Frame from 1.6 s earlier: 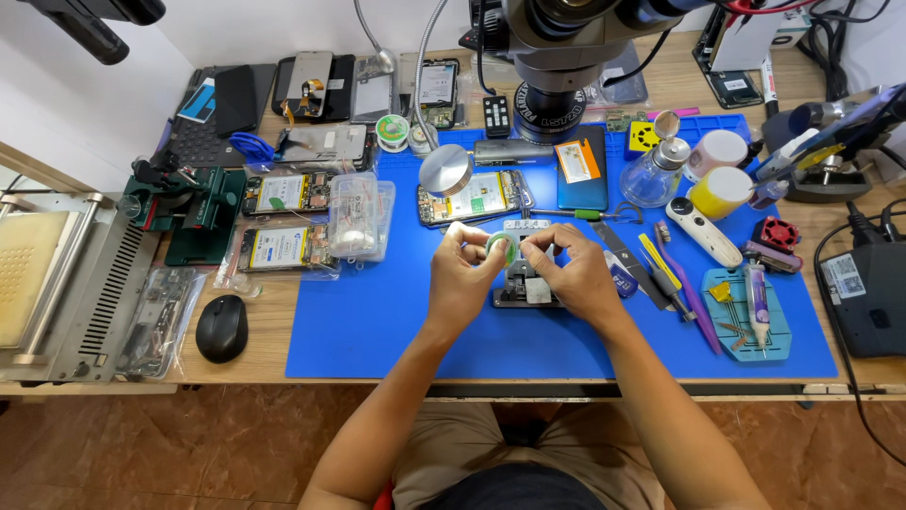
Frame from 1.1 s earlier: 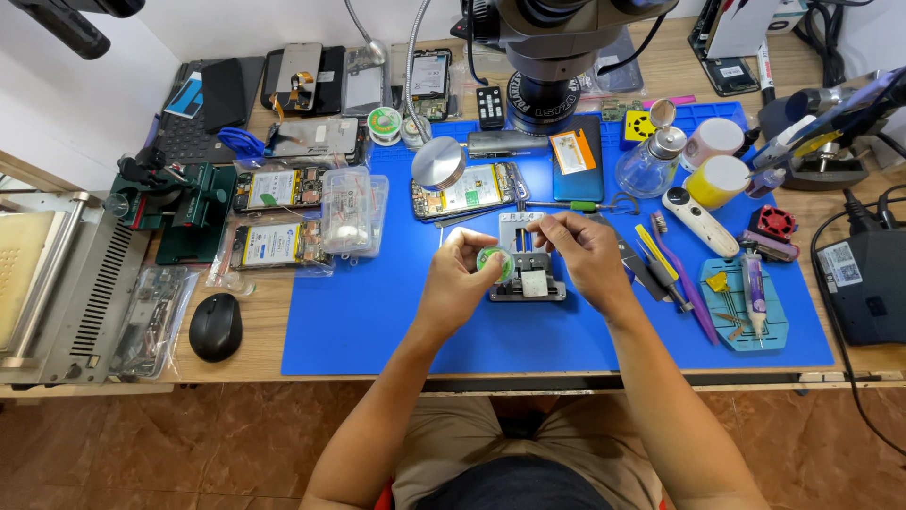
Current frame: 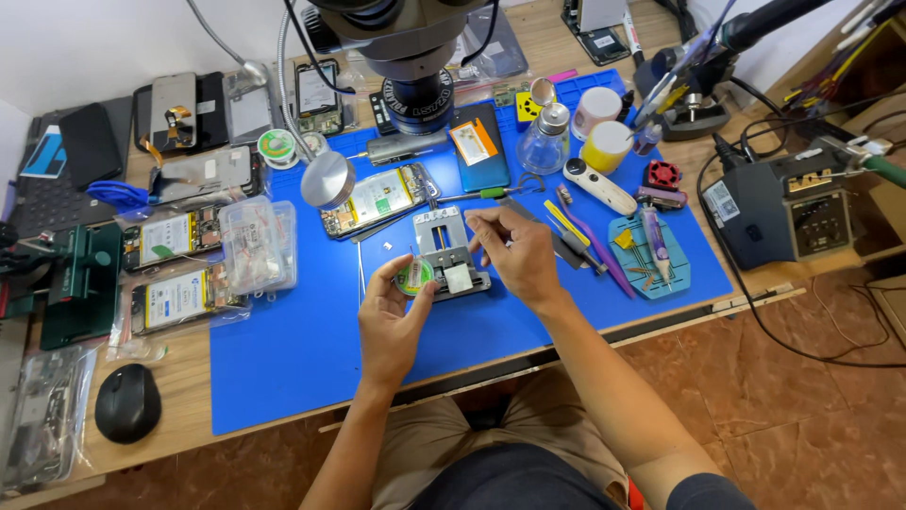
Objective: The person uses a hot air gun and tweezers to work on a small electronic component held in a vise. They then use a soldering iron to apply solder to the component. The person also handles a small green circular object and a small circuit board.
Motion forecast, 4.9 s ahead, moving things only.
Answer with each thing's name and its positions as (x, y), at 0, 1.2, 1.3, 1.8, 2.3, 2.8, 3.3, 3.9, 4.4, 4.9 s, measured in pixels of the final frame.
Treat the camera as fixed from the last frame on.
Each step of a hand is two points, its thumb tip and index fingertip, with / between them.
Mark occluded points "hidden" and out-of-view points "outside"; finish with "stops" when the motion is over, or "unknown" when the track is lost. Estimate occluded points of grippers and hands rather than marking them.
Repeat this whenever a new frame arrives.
small green solder wick spool: (415, 276) (421, 287) (420, 287) (405, 269) (389, 287) stops
left hand: (431, 285)/(412, 257) (438, 300)/(412, 268) (439, 299)/(412, 268) (414, 276)/(415, 259) (395, 291)/(377, 274) (426, 294)/(398, 274) (435, 304)/(412, 284) (500, 340)/(475, 307) (535, 299)/(540, 307) (517, 291)/(534, 328)
right hand: (471, 218)/(466, 216) (498, 238)/(499, 248) (508, 231)/(512, 262) (457, 264)/(453, 259) (440, 275)/(447, 250) (438, 282)/(443, 247) (436, 300)/(437, 259) (530, 329)/(511, 286) (825, 223)/(845, 198) (900, 180)/outside

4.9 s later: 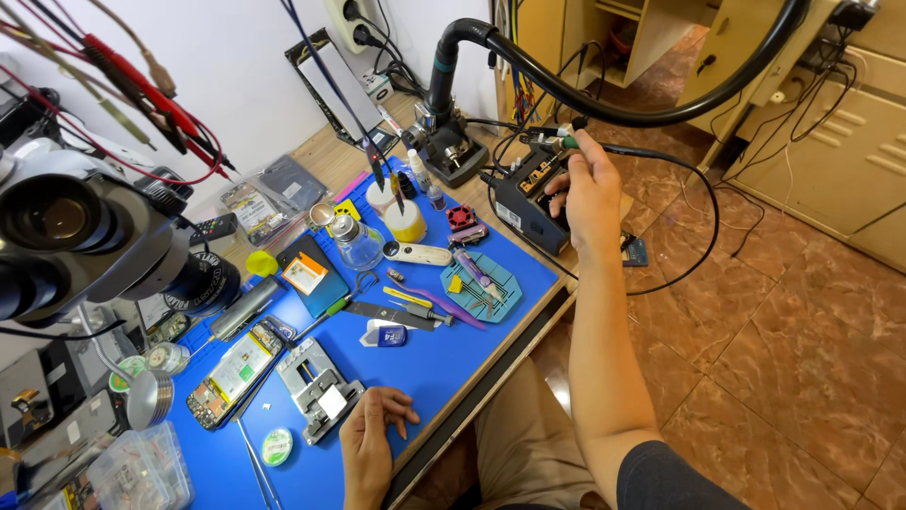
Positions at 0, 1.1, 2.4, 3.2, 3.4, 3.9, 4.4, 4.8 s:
soldering iron with green grip: (579, 144) (498, 243) (633, 219) (613, 179) (612, 183) (607, 171) (604, 170) (626, 188)
right hand: (579, 157)/(581, 132) (473, 251)/(501, 236) (640, 215)/(633, 215) (602, 176)/(597, 167) (610, 180)/(607, 178) (604, 166)/(602, 167) (604, 165)/(601, 169) (630, 182)/(625, 180)

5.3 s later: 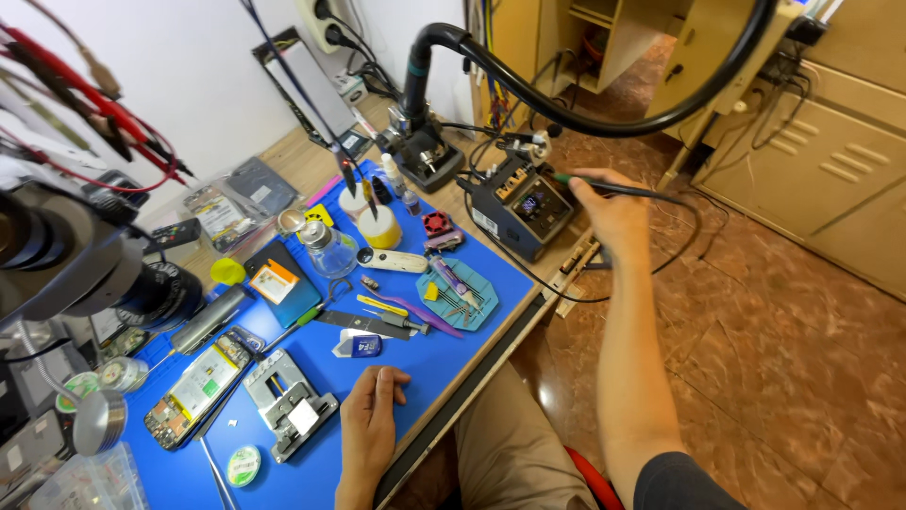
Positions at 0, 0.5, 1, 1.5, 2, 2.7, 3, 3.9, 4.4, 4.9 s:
small green solder wick spool: (243, 465) (243, 465) (243, 465) (243, 465) (243, 465) (243, 465) (243, 465) (250, 487) (255, 501) (270, 508)
soldering iron with green grip: (580, 181) (607, 185) (602, 188) (625, 187) (630, 196) (589, 191) (589, 214) (304, 390) (285, 423) (289, 425)
left hand: (385, 370)/(409, 382) (383, 371)/(407, 383) (383, 370)/(407, 382) (378, 373)/(403, 385) (380, 375)/(404, 386) (379, 376)/(403, 386) (353, 400)/(379, 411) (240, 464)/(228, 453) (261, 485)/(255, 474) (275, 489)/(265, 479)
right hand: (574, 181)/(574, 173) (605, 187)/(603, 179) (599, 192)/(598, 181) (629, 173)/(624, 180) (628, 192)/(628, 191) (543, 210)/(577, 167) (567, 212)/(576, 184) (298, 408)/(283, 402) (285, 468)/(268, 439) (290, 466)/(269, 449)

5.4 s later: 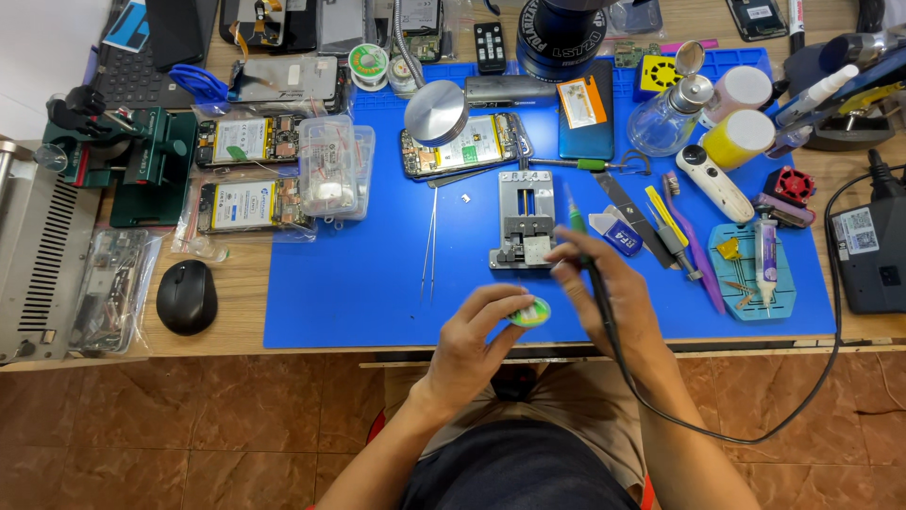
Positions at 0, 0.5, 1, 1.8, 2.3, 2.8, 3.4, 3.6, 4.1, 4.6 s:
small green solder wick spool: (529, 312) (535, 288) (537, 281) (528, 271) (545, 303) (550, 308) (521, 271) stops
soldering iron with green grip: (583, 241) (603, 255) (590, 255) (577, 273) (582, 233) (580, 230) (583, 272) (577, 276) (568, 275) (565, 274)
left hand: (527, 322)/(531, 298) (521, 299)/(536, 280) (521, 288)/(537, 271) (510, 278)/(521, 266) (522, 306)/(541, 295) (525, 310)/(547, 301) (499, 280)/(513, 264) stops
right hand: (562, 268)/(560, 233) (602, 268)/(600, 245) (597, 266)/(595, 249) (584, 285)/(585, 269) (553, 269)/(563, 248) (573, 250)/(567, 233) (592, 276)/(589, 262) (583, 284)/(582, 269) (577, 282)/(573, 270) (575, 283)/(569, 270)

